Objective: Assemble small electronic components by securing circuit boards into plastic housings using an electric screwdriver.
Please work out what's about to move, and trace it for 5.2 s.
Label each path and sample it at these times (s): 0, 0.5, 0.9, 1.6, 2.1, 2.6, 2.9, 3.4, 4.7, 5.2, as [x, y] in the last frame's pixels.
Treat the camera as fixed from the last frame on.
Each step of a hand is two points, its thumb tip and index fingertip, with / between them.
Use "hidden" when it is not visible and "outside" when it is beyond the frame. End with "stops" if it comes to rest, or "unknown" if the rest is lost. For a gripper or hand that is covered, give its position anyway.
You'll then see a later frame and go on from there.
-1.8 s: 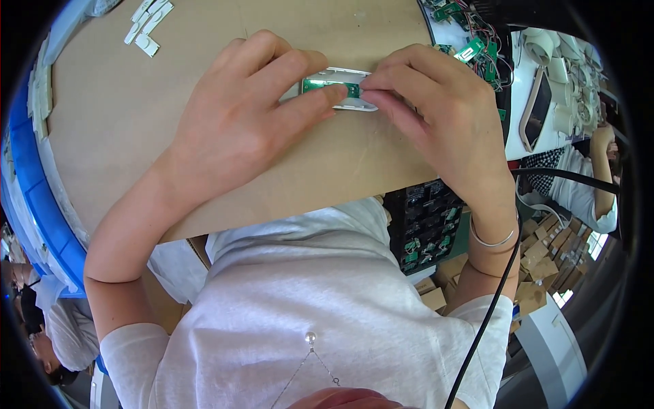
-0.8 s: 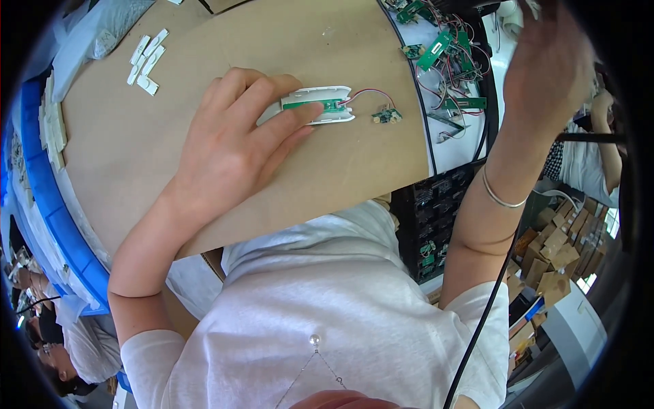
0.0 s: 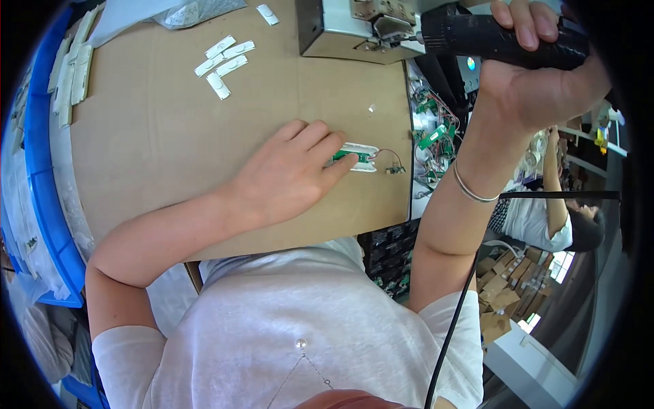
black electric screwdriver: [506, 39] [497, 28] [487, 23] [467, 170] [461, 167] [454, 164] [449, 166] [449, 165] [447, 163] [449, 160]
left hand: [329, 173]/[345, 155] [330, 172]/[347, 151] [334, 173]/[349, 152] [334, 173]/[347, 152] [341, 166]/[344, 151] [340, 167]/[349, 139] [337, 169]/[347, 142] [335, 170]/[340, 156] stops

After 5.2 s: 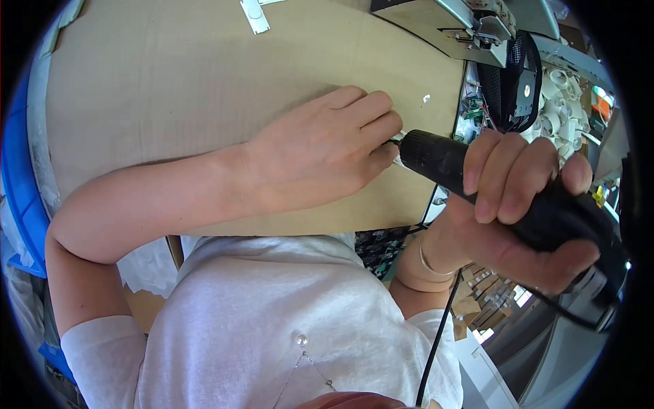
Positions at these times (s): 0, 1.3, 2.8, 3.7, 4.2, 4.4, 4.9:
white housing with green circuit board: [395, 141] [390, 136] [384, 132] [387, 129] [391, 133] [395, 136] [393, 140]
black electric screwdriver: [510, 195] [548, 218] [515, 211] [533, 219] [533, 217] [519, 204] [508, 186]
left hand: [367, 154]/[374, 146] [355, 148]/[381, 131] [352, 146]/[383, 127] [351, 136]/[385, 126] [362, 137]/[402, 112] [365, 136]/[400, 112] [368, 134]/[390, 115]
right hand: [583, 305]/[583, 195] [603, 308]/[617, 235] [554, 296]/[569, 212] [564, 311]/[597, 233] [569, 332]/[607, 243] [562, 329]/[601, 217] [570, 311]/[594, 186]

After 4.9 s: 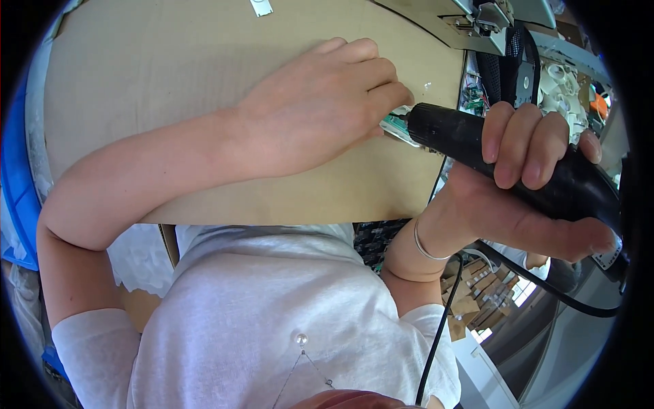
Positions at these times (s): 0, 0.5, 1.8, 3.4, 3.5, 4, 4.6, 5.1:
white housing with green circuit board: [396, 124] [394, 118] [395, 121] outside [312, 3] [271, 25] [265, 17] [280, 24]
black electric screwdriver: [516, 162] [515, 152] [506, 165] [558, 141] stops
left hand: [370, 118]/[393, 99] [364, 126]/[393, 94] [364, 121]/[391, 100] outside outside [315, 46]/outside [262, 0]/outside [273, 17]/outside
right hand: [585, 291]/[601, 149] [580, 300]/[596, 135] [582, 296]/[590, 147] [321, 45]/outside [330, 29]/outside [300, 33]/outside [302, 21]/outside [310, 13]/outside

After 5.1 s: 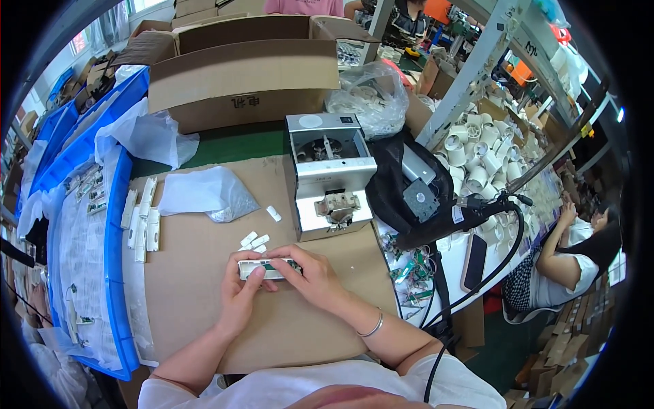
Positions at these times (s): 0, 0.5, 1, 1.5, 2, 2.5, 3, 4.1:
white housing with green circuit board: [269, 269] [258, 268] [91, 213] [100, 215] hidden hidden hidden hidden
large open cardboard box: [245, 70] [245, 70] [245, 70] [245, 70] [244, 69] [244, 62] [224, 63] [255, 80]
left hand: [261, 272]/[254, 251] [258, 270]/[249, 247] [77, 205]/[81, 198] [90, 205]/[82, 212] [225, 77]/[215, 37] [236, 105]/[225, 83] [249, 131]/[236, 115] [259, 55]/[244, 41]
right hand: [275, 266]/[272, 255] [279, 263]/[271, 251] [276, 272]/[266, 266] [276, 273]/[268, 267] [265, 283]/[264, 277] [266, 280]/[267, 276] [290, 115]/[300, 101] [274, 139]/[288, 110]

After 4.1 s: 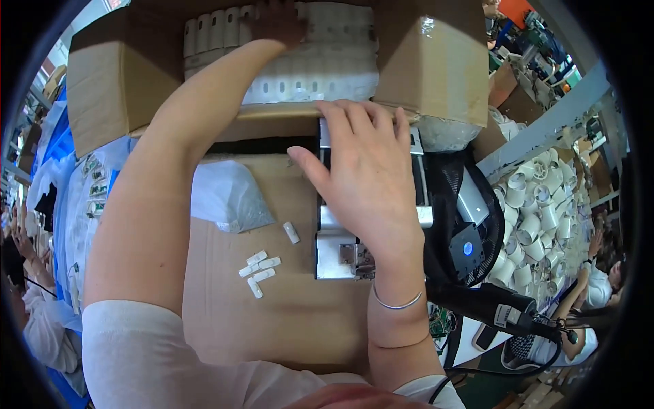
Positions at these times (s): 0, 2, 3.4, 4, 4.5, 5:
large open cardboard box: [281, 61] hidden [278, 74] [260, 124] [276, 79] [280, 67]
empty white plastic housing: hidden hidden [204, 24] [328, 316] [343, 312] [343, 312]
left hand: [305, 22]/[288, 3] [281, 25]/[250, 9] [204, 33]/[193, 9] [333, 335]/[349, 323] [237, 63]/[242, 51] [256, 97]/[265, 81]

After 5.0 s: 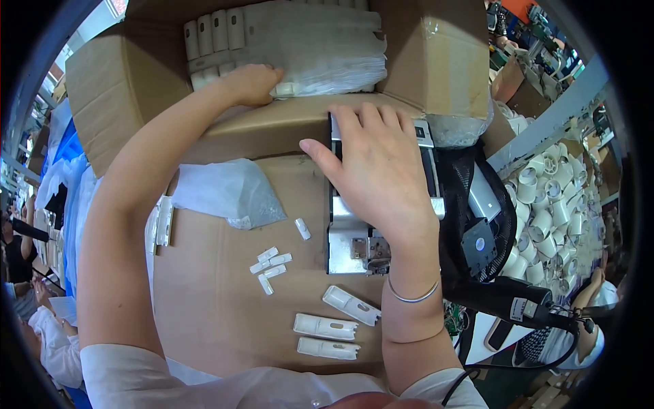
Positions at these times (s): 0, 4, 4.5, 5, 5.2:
large open cardboard box: [286, 61] [381, 54] [293, 93] [298, 142] [315, 144]
empty white plastic housing: [286, 90] [332, 357] stops
empty white plastic housing: hidden hidden [282, 237] [297, 254] [297, 254]
empty white plastic housing: hidden hidden hidden [99, 146] [210, 255]
white foam packing sheet: [317, 49] hidden [251, 70] [146, 157] [220, 195]
right hand: [316, 139]/[342, 112] [290, 124]/[317, 108] [308, 137]/[338, 122] [322, 135]/[344, 104] [316, 128]/[342, 110]

